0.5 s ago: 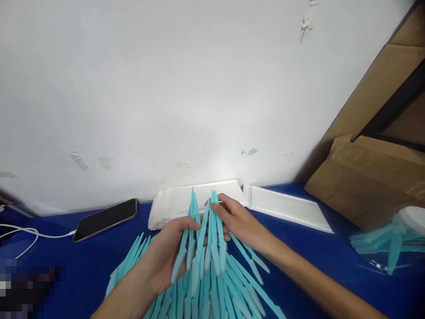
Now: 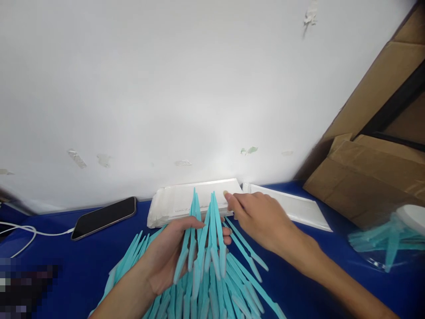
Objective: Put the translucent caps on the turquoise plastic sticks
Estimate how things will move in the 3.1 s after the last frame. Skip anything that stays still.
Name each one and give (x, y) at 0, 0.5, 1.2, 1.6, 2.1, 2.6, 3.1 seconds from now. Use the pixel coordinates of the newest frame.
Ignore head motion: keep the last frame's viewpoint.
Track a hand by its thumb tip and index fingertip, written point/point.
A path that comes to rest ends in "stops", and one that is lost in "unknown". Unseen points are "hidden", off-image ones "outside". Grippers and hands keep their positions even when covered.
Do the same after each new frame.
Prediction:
pair of turquoise capped sticks: (246, 250) (243, 247) (253, 232) (238, 213) (224, 221) (222, 230) hidden
left hand: (207, 225)/(223, 223) (209, 225)/(224, 225) (207, 224)/(223, 224) (209, 226)/(224, 227) (211, 229)/(224, 221) (214, 220)/(226, 224) (215, 216)/(218, 224)
right hand: (228, 198)/(237, 219) (248, 249)/(248, 245) (260, 233)/(255, 233) (235, 208)/(238, 216) (223, 216)/(222, 221) (219, 216)/(227, 243) (222, 214)/(222, 235)

